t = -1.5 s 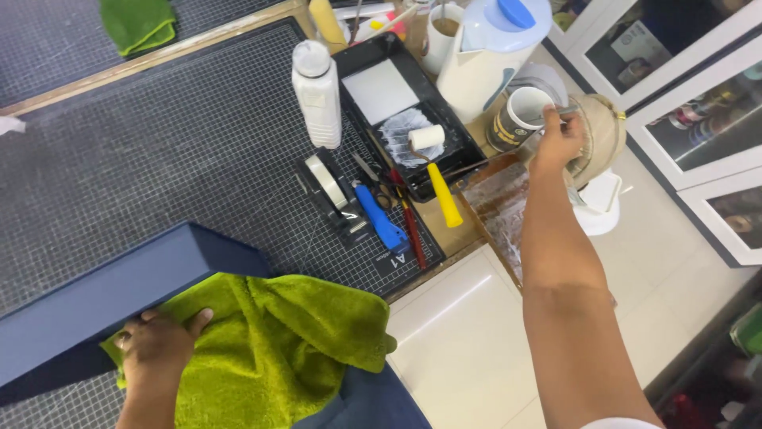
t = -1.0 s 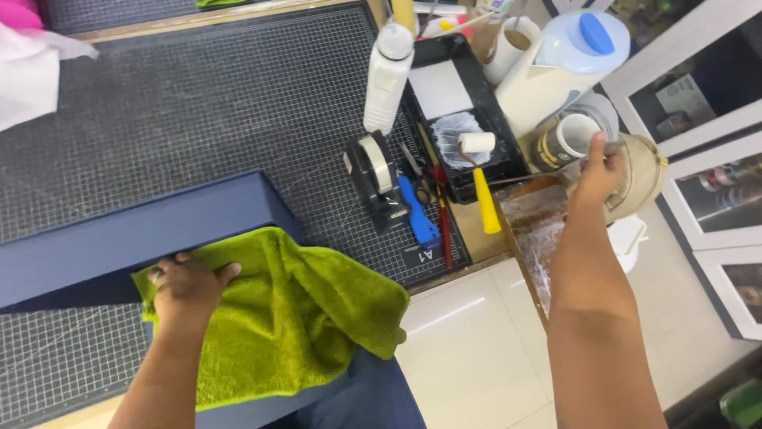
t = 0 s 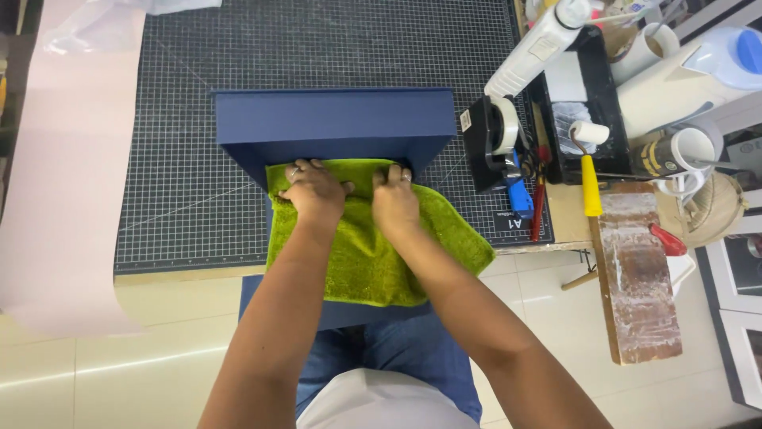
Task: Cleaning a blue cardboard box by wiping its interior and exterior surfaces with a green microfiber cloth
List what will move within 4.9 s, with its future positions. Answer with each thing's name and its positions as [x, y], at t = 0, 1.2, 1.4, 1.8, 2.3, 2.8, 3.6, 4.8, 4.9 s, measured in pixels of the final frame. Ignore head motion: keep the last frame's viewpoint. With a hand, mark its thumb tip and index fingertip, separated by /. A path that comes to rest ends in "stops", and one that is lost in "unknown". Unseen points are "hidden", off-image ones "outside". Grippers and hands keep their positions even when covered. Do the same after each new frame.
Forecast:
left hand: [348, 183]/[310, 163] [342, 186]/[312, 164] [332, 182]/[312, 162] [348, 185]/[316, 164] [351, 187]/[317, 171] [355, 189]/[317, 169] [355, 188]/[318, 169] [339, 186]/[316, 167] [332, 183]/[315, 166]
right hand: [381, 189]/[379, 178] [358, 188]/[376, 165] stops

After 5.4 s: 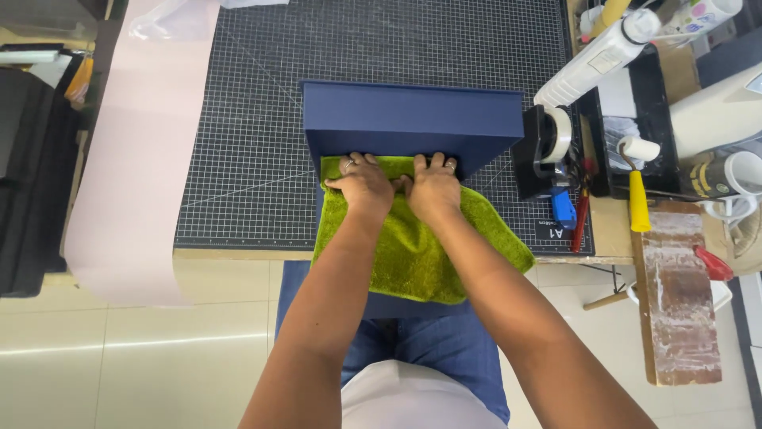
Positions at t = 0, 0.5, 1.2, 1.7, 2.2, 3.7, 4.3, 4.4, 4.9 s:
left hand: [396, 180]/[365, 158] [375, 173]/[363, 161] [386, 214]/[358, 185] [390, 216]/[363, 184] [385, 180]/[357, 168] [365, 185]/[356, 171] [363, 181]/[362, 165] stops

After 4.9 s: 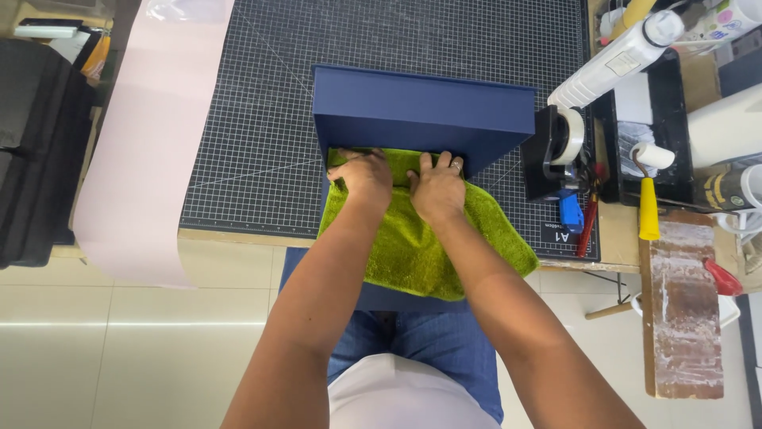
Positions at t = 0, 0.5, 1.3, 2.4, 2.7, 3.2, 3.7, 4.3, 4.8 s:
left hand: [372, 172]/[369, 154] [374, 166]/[371, 155] [373, 169]/[368, 157] [370, 165]/[366, 156] [370, 161]/[365, 158] [371, 164]/[366, 159] [369, 166]/[362, 156] [386, 198]/[369, 172] [378, 200]/[368, 176]
right hand: [408, 174]/[428, 157] [410, 175]/[429, 159] [409, 175]/[429, 159] [408, 174]/[429, 157] [409, 174]/[429, 157] [402, 175]/[429, 157] [403, 175]/[430, 155] [411, 186]/[419, 170] [406, 192]/[410, 174]

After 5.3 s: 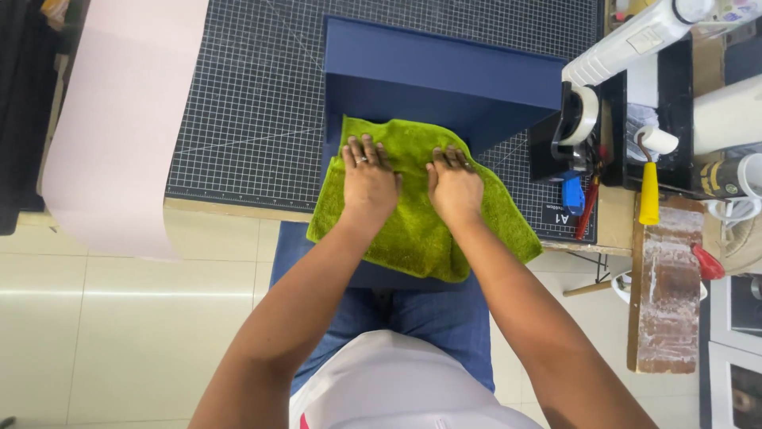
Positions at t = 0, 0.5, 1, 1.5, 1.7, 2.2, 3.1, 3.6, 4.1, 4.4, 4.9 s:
left hand: [401, 175]/[378, 146] [427, 176]/[415, 151] [416, 181]/[403, 150] [387, 170]/[358, 143] [382, 167]/[359, 144] [380, 173]/[359, 143] [391, 162]/[367, 140] [392, 160]/[369, 134] [381, 170]/[369, 137] [374, 180]/[367, 137] [384, 186]/[368, 137]
right hand: [427, 165]/[435, 150] [438, 169]/[434, 157] [438, 169]/[434, 151] [433, 165]/[434, 151] [434, 166]/[435, 152] [434, 164]/[438, 146] [433, 165]/[437, 156] [431, 163]/[436, 155] [425, 157]/[437, 155] [422, 151]/[437, 137] [420, 147]/[436, 133]

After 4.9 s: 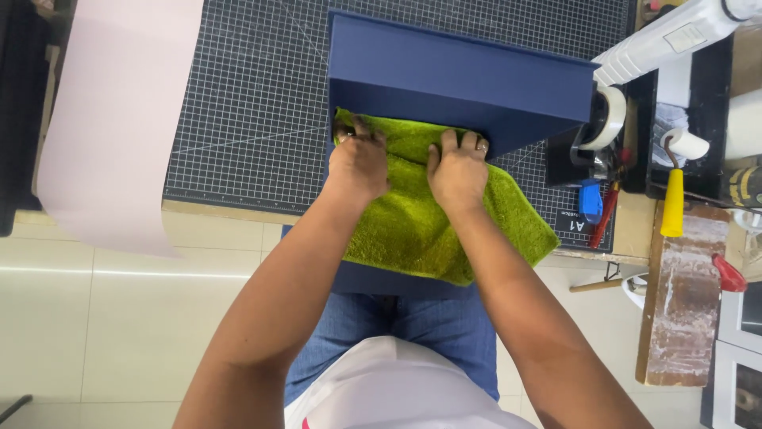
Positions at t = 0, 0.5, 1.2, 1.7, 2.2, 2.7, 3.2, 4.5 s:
left hand: [392, 192]/[376, 140] [379, 179]/[375, 138] [377, 171]/[373, 137] [377, 173]/[372, 140] [375, 173]/[372, 139] [379, 177]/[371, 136] [379, 175]/[374, 137] [387, 183]/[370, 148]

